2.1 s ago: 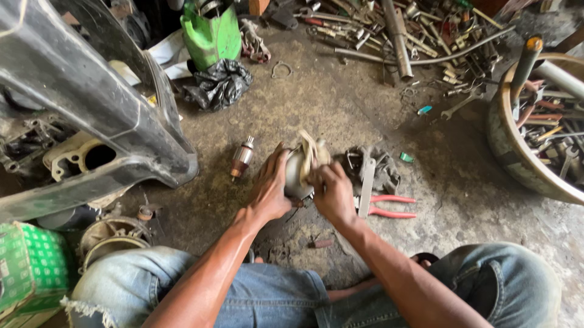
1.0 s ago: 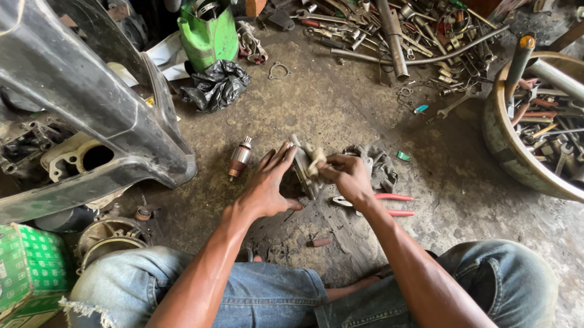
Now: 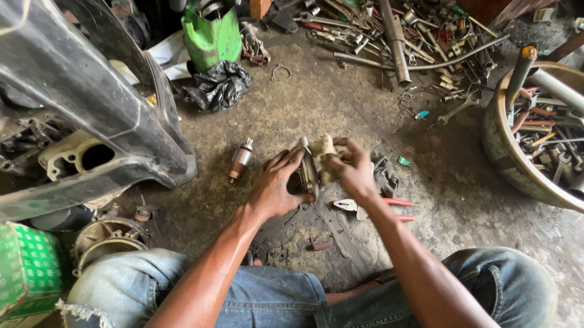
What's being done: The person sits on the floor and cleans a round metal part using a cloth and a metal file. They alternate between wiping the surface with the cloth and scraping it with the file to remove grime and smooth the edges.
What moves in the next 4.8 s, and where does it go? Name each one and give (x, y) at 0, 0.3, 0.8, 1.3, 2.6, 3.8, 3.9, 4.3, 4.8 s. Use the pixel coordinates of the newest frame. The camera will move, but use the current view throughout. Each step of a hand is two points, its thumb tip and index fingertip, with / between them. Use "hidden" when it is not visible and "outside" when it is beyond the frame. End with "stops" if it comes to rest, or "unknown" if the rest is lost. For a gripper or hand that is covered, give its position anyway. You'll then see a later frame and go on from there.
round silver metal cover: (306, 171) (302, 173) (300, 169) (292, 169) (292, 172) (274, 176) (281, 176) (255, 158) (257, 164)
beige cloth: (324, 153) (309, 165) (311, 170) (301, 174) (321, 162) (295, 178) (312, 166) (357, 197) (344, 255)
left hand: (312, 201)/(298, 151) (312, 198)/(298, 145) (307, 202)/(294, 147) (302, 204)/(285, 149) (296, 175)/(290, 143) (257, 146)/(293, 157) (255, 146)/(296, 154) (208, 139)/(268, 127) (215, 144)/(257, 137)
right hand: (332, 158)/(329, 144) (314, 178)/(315, 161) (316, 190)/(306, 181) (303, 192)/(302, 183) (327, 158)/(324, 157) (299, 186)/(298, 185) (315, 166)/(313, 162) (348, 185)/(340, 176) (360, 185)/(382, 173)

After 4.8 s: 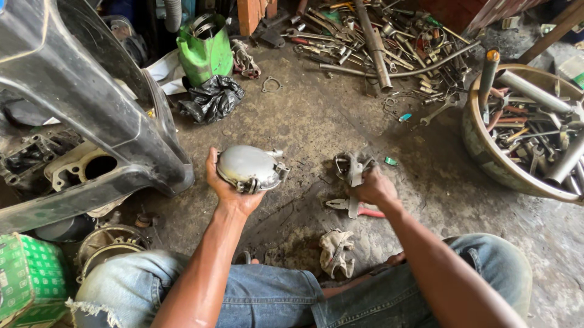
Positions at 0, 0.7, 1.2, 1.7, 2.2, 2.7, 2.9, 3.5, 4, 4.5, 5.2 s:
flat metal file blade: (354, 187) (320, 148) (314, 155) (319, 155) (316, 158) (316, 156) (305, 165) (312, 161) (311, 160) (313, 156) (307, 159)
left hand: (209, 149)/(248, 143) (219, 156)/(254, 148) (223, 157)/(256, 149) (222, 154)/(259, 147) (222, 153)/(257, 141) (224, 151)/(252, 133) (227, 152)/(252, 133) (227, 152)/(249, 131) (227, 154)/(249, 132) (221, 156)/(249, 139) (231, 153)/(257, 134)
right hand: (349, 187)/(369, 175) (320, 149)/(319, 147) (315, 157)/(312, 159) (315, 158)/(313, 163) (313, 161)/(310, 163) (315, 156)/(316, 156) (306, 164)/(308, 163) (313, 162)/(317, 156) (308, 160)/(312, 158) (311, 158)/(310, 155) (309, 160)/(309, 161)

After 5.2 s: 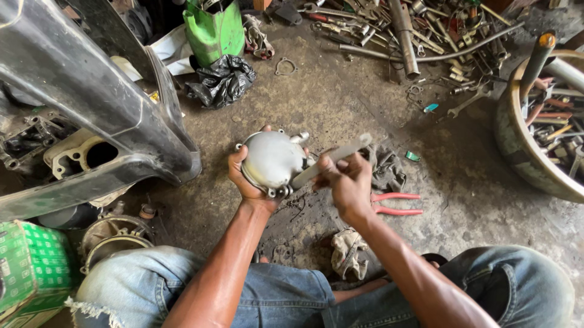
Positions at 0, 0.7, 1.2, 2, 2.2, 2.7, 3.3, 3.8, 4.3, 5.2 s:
flat metal file blade: (331, 159) (329, 159) (324, 158) (328, 167) (326, 168) (315, 179) (341, 151) (342, 157) (333, 168) (328, 163)
left hand: (243, 147)/(272, 125) (234, 153)/(266, 141) (235, 153)/(271, 141) (228, 152)/(255, 135) (228, 152)/(259, 136) (231, 154)/(256, 133) (228, 151)/(263, 137) (232, 151)/(263, 141) (232, 153)/(252, 134) (235, 149)/(267, 135)
right hand: (328, 155)/(328, 155) (322, 156)/(322, 153) (317, 158)/(313, 161) (324, 164)/(320, 169) (320, 163)/(317, 168) (317, 173)/(310, 179) (331, 152)/(328, 146) (332, 155)/(329, 155) (329, 165)/(325, 168) (322, 158)/(319, 161)

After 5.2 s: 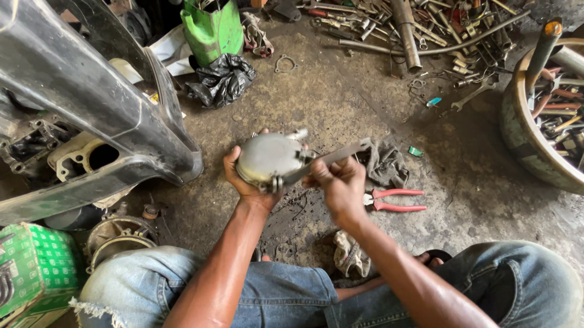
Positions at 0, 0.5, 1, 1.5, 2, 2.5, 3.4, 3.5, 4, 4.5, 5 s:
flat metal file blade: (327, 161) (324, 166) (312, 188) (318, 191) (345, 167) (329, 178) (318, 181) (315, 181) (327, 182) (317, 181) (327, 183)
left hand: (233, 149)/(266, 133) (226, 154)/(260, 137) (225, 152)/(261, 134) (221, 157)/(250, 136) (223, 150)/(255, 135) (225, 153)/(251, 139) (232, 153)/(274, 137) (237, 150)/(267, 140) (238, 149)/(268, 142) (233, 153)/(273, 139) (235, 150)/(259, 140)
right hand: (320, 156)/(318, 159) (310, 164)/(309, 165) (296, 178)/(300, 184) (292, 181)/(298, 190) (324, 157)/(321, 164) (306, 173)/(306, 180) (293, 182)/(297, 185) (291, 185)/(296, 188) (302, 186)/(302, 186) (291, 190)/(294, 185) (302, 186)/(305, 186)

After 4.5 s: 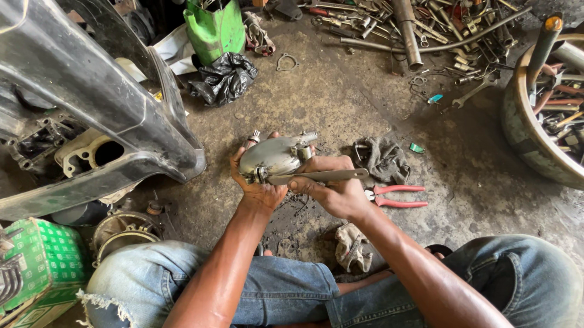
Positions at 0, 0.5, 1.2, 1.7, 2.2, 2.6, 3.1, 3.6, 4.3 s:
round silver metal cover: (273, 158) (273, 158) (276, 157) (273, 157) (270, 156) (271, 157) (282, 162) (288, 163) (293, 170)
flat metal file blade: (318, 176) (328, 178) (321, 170) (323, 168) (337, 155) (329, 161) (323, 155) (332, 144) (307, 163)
left hand: (236, 149)/(275, 136) (237, 147)/(261, 137) (241, 147)/(278, 140) (232, 147)/(268, 133) (235, 142)/(266, 122) (238, 141)/(264, 115) (261, 144)/(278, 118) (275, 142)/(279, 119) (296, 147)/(275, 126)
right hand: (292, 185)/(296, 180) (304, 181)/(306, 181) (298, 176)/(301, 176) (308, 164)/(316, 170) (312, 163)/(319, 164) (313, 167)/(312, 165) (312, 162)/(315, 161) (313, 158)/(312, 158) (303, 177)/(301, 175)

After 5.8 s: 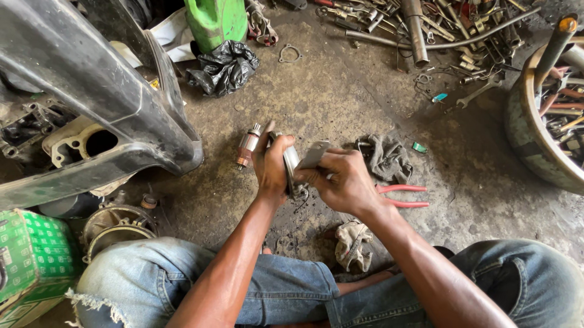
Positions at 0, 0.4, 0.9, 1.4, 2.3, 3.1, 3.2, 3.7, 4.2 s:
round silver metal cover: (290, 165) (293, 165) (285, 158) (288, 158) (288, 157) (281, 143) (283, 142) (288, 143) (290, 139)
flat metal file blade: (311, 158) (307, 160) (311, 161) (317, 156) (322, 139) (321, 128) (318, 127) (318, 128) (326, 123)
left hand: (288, 139)/(271, 120) (302, 142)/(279, 116) (289, 138)/(260, 111) (293, 139)/(260, 113) (295, 135)/(261, 107) (283, 121)/(256, 100) (286, 121)/(255, 99) (293, 123)/(265, 98) (289, 117)/(265, 98)
right hand: (302, 172)/(301, 169) (308, 178)/(306, 177) (303, 179)/(302, 175) (310, 170)/(305, 169) (310, 154)/(311, 154) (309, 149)/(309, 136) (307, 149)/(306, 138) (310, 153)/(306, 141) (314, 153)/(309, 143)

